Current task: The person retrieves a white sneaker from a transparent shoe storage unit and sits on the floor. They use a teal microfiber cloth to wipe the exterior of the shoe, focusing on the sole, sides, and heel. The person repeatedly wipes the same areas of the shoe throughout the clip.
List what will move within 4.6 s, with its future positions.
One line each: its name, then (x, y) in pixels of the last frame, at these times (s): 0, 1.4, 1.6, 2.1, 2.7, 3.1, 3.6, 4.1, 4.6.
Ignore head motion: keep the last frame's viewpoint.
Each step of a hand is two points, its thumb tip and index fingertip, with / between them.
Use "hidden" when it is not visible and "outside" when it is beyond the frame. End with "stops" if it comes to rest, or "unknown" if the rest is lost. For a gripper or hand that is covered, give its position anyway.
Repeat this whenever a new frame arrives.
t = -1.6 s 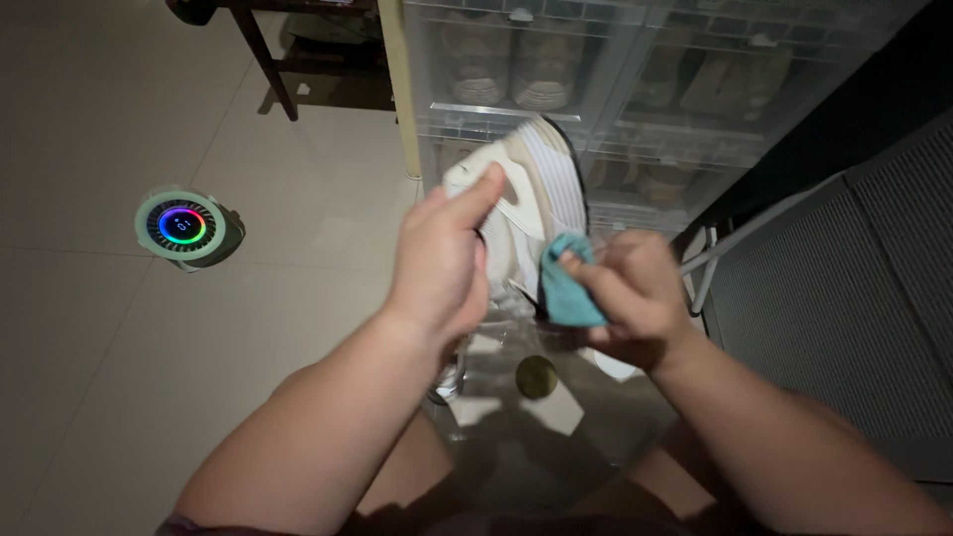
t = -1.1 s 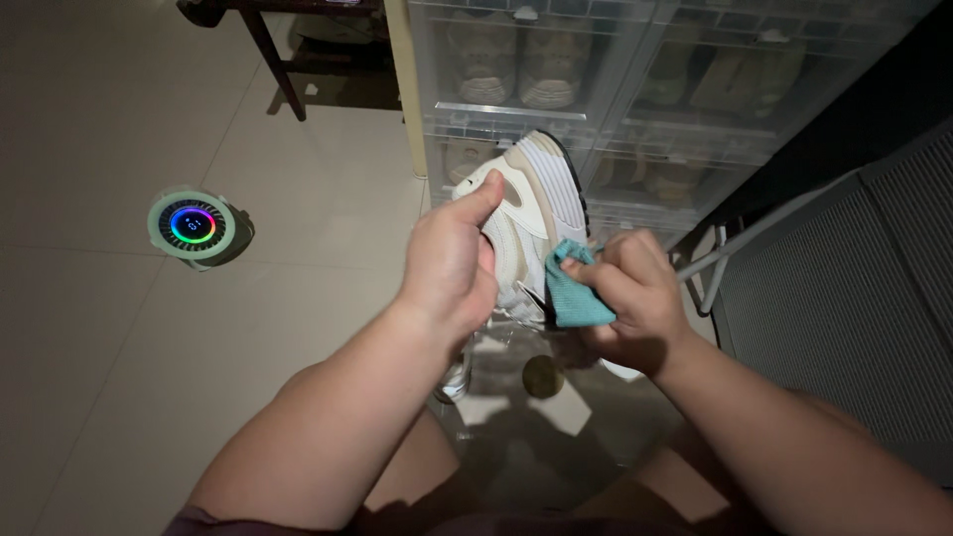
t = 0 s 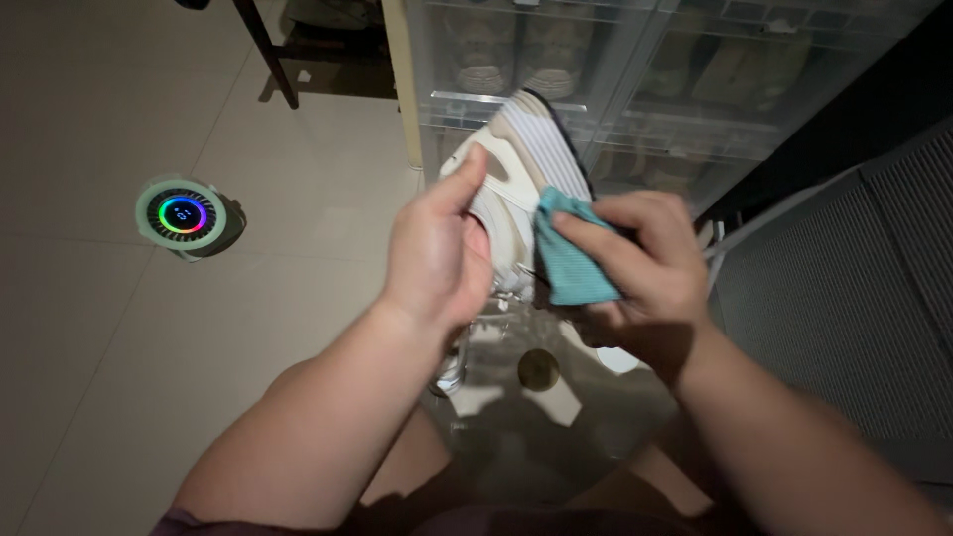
white and beige sneaker: (520, 194) (539, 229) (547, 237) (545, 234) (518, 210) (546, 209) (554, 243) (552, 246) (559, 252)
teal microfiber cloth: (570, 253) (667, 240) (678, 233) (661, 228) (683, 243) (692, 212) (631, 259) (627, 270) (634, 275)
left hand: (471, 152)/(522, 142) (481, 161)/(519, 155) (486, 160)/(527, 151) (490, 162)/(530, 153) (464, 141)/(505, 133) (528, 156)/(542, 173) (535, 156)/(537, 203) (537, 159)/(539, 204) (544, 166)/(548, 210)
right hand: (564, 285)/(566, 216) (645, 224)/(652, 218) (701, 179)/(695, 168) (674, 194)/(680, 168) (687, 227)/(673, 191) (676, 200)/(690, 174) (640, 244)/(618, 242) (619, 276)/(621, 259) (637, 285)/(621, 257)

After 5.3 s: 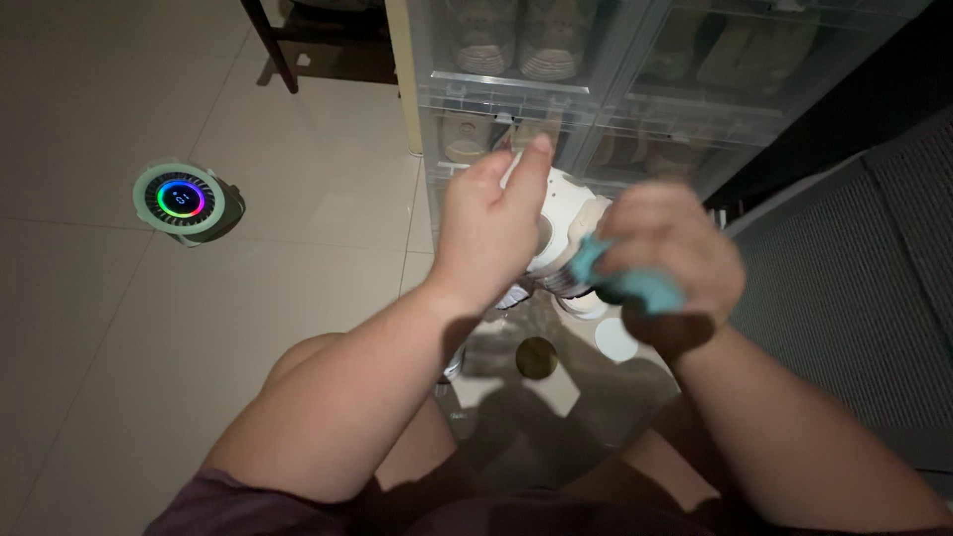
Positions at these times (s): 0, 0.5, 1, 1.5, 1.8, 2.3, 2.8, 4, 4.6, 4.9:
white and beige sneaker: (561, 228) (568, 230) (569, 223) (583, 155) (586, 151) (623, 141) (607, 128) (661, 133) (645, 149) (662, 147)
teal microfiber cloth: (622, 277) (634, 268) (658, 239) (618, 204) (604, 223) (820, 138) (636, 181) (679, 194) (715, 195) (765, 196)
left hand: (544, 146)/(542, 198) (551, 146)/(550, 200) (527, 130)/(548, 172) (591, 247)/(518, 124) (577, 262)/(522, 136) (560, 259)/(531, 126) (567, 254)/(532, 130) (589, 288)/(556, 143) stops
right hand: (655, 307)/(601, 267) (627, 279)/(619, 254) (623, 268)/(641, 197) (577, 234)/(621, 169) (601, 260)/(607, 178) (806, 129)/(857, 95) (608, 288)/(596, 227) (617, 267)/(627, 212) (692, 220)/(694, 174) (740, 216)/(740, 168)

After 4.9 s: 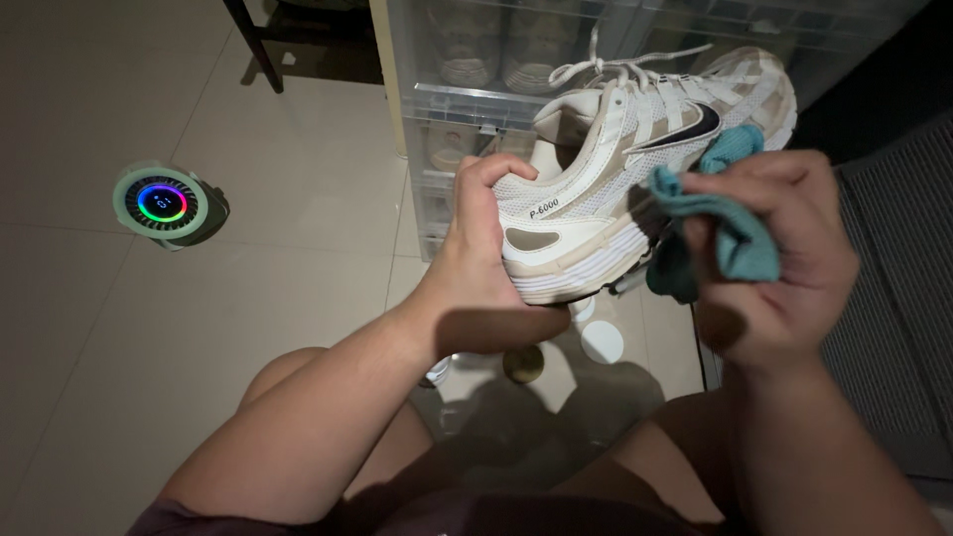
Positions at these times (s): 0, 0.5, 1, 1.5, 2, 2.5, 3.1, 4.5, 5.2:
white and beige sneaker: (625, 171) (630, 177) (631, 181) (634, 186) (633, 186) (636, 181) (629, 190) (556, 206) (519, 211)
teal microfiber cloth: (715, 220) (649, 254) (653, 262) (641, 268) (662, 268) (639, 273) (658, 269) (663, 235) (586, 220)
left hand: (559, 302)/(524, 167) (567, 316)/(532, 174) (565, 317)/(536, 177) (567, 322)/(537, 177) (568, 323)/(540, 182) (567, 323)/(540, 184) (570, 327)/(545, 183) (541, 288)/(516, 173) (536, 274)/(486, 166)
right hand: (692, 239)/(693, 194) (593, 301)/(608, 241) (607, 283)/(618, 233) (603, 301)/(608, 242) (619, 283)/(630, 232) (595, 296)/(604, 237) (623, 288)/(623, 236) (698, 161)/(655, 161) (623, 213)/(626, 204)

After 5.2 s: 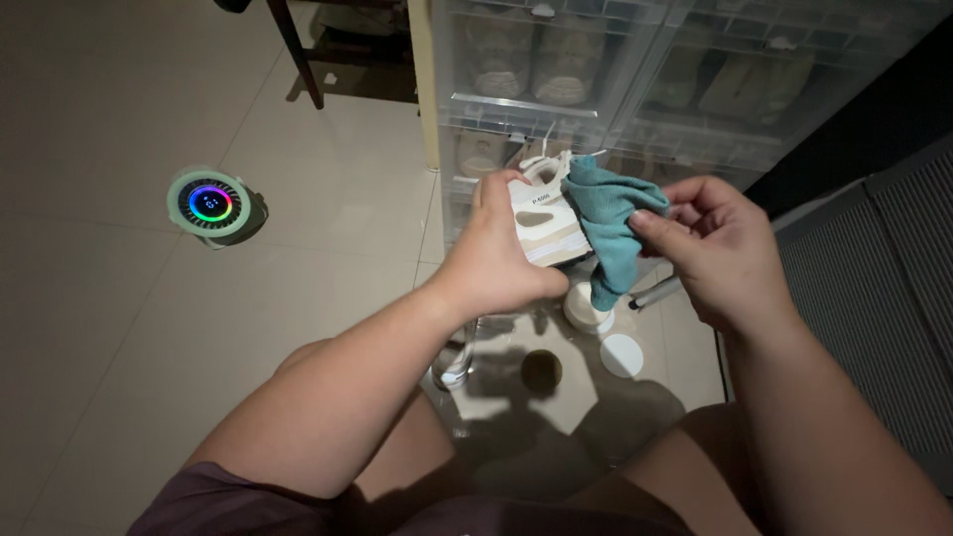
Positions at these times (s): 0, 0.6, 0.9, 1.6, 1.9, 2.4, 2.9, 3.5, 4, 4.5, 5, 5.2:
white and beige sneaker: (546, 213) (544, 226) (548, 234) (552, 241) (555, 260) (551, 263) (554, 256) (549, 260) (563, 242) (582, 188) (594, 166) (598, 157)
teal microfiber cloth: (610, 223) (671, 219) (684, 237) (655, 247) (611, 284) (592, 319) (611, 315) (596, 330) (635, 266) (704, 195) (611, 201) (635, 198)
left hand: (561, 273)/(516, 170) (546, 288)/(506, 187) (545, 295)/(510, 200) (547, 291)/(511, 203) (543, 312)/(522, 220) (532, 312)/(518, 232) (534, 307)/(520, 230) (530, 309)/(517, 229) (543, 301)/(523, 204) (553, 268)/(526, 152) (536, 263)/(510, 142) (536, 263)/(508, 139)
right hand: (648, 216)/(651, 208) (747, 175)/(739, 180) (768, 175)/(772, 193) (665, 195)/(665, 187) (620, 239)/(625, 235) (593, 299)/(595, 295) (568, 308)/(578, 291) (592, 304)/(597, 305) (673, 228)/(645, 222) (721, 153)/(688, 134) (622, 237)/(592, 201) (655, 227)/(631, 185)

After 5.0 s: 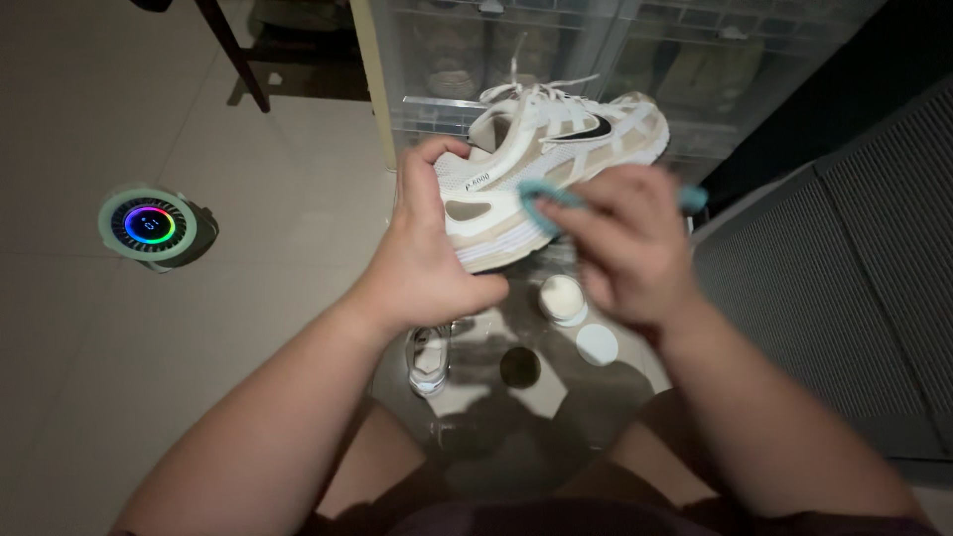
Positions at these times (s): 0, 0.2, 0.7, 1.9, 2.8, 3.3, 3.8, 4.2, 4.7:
white and beige sneaker: (543, 167) (546, 157) (545, 162) (564, 162) (567, 135) (579, 139) (575, 144) (580, 154) (579, 163)
teal microfiber cloth: (563, 201) (587, 197) (611, 178) (590, 221) (643, 209) (626, 191) (643, 183) (599, 237) (624, 226)
left hand: (495, 267)/(457, 147) (494, 267)/(454, 144) (494, 266)/(460, 144) (505, 277)/(468, 154) (511, 265)/(447, 154) (524, 276)/(456, 168) (525, 279)/(457, 169) (525, 286)/(468, 178) (520, 292)/(468, 171)
right hand: (578, 235)/(543, 203) (609, 224)/(581, 184) (625, 198)/(607, 171) (610, 238)/(584, 207) (688, 207)/(663, 190) (643, 196)/(638, 157) (674, 195)/(651, 145) (625, 231)/(593, 211) (660, 222)/(631, 188)

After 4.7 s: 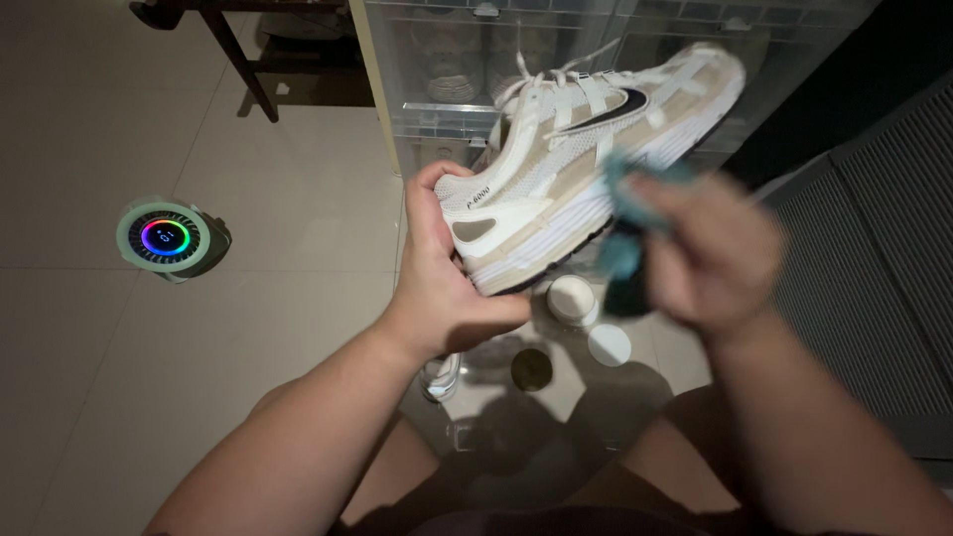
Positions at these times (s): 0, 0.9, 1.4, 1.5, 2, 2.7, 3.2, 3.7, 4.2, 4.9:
white and beige sneaker: (581, 161) (573, 160) (572, 178) (574, 175) (577, 182) (579, 182) (596, 185) (588, 197) (595, 206) (603, 196)
teal microfiber cloth: (628, 223) (582, 255) (611, 241) (613, 240) (605, 227) (571, 248) (658, 254) (610, 251) (631, 242) (610, 257)
left hand: (525, 293)/(469, 172) (542, 287)/(475, 171) (544, 291)/(481, 173) (542, 291)/(481, 173) (550, 299)/(490, 176) (540, 307)/(497, 181) (537, 316)/(490, 185) (541, 313)/(502, 183) (545, 321)/(513, 187) (541, 322)/(509, 184)
right hand: (664, 218)/(634, 185) (605, 258)/(576, 236) (625, 242)/(599, 224) (619, 246)/(602, 220) (603, 234)/(595, 212) (583, 266)/(570, 246) (667, 236)/(666, 204) (606, 254)/(591, 233) (643, 251)/(626, 228) (604, 274)/(592, 251)

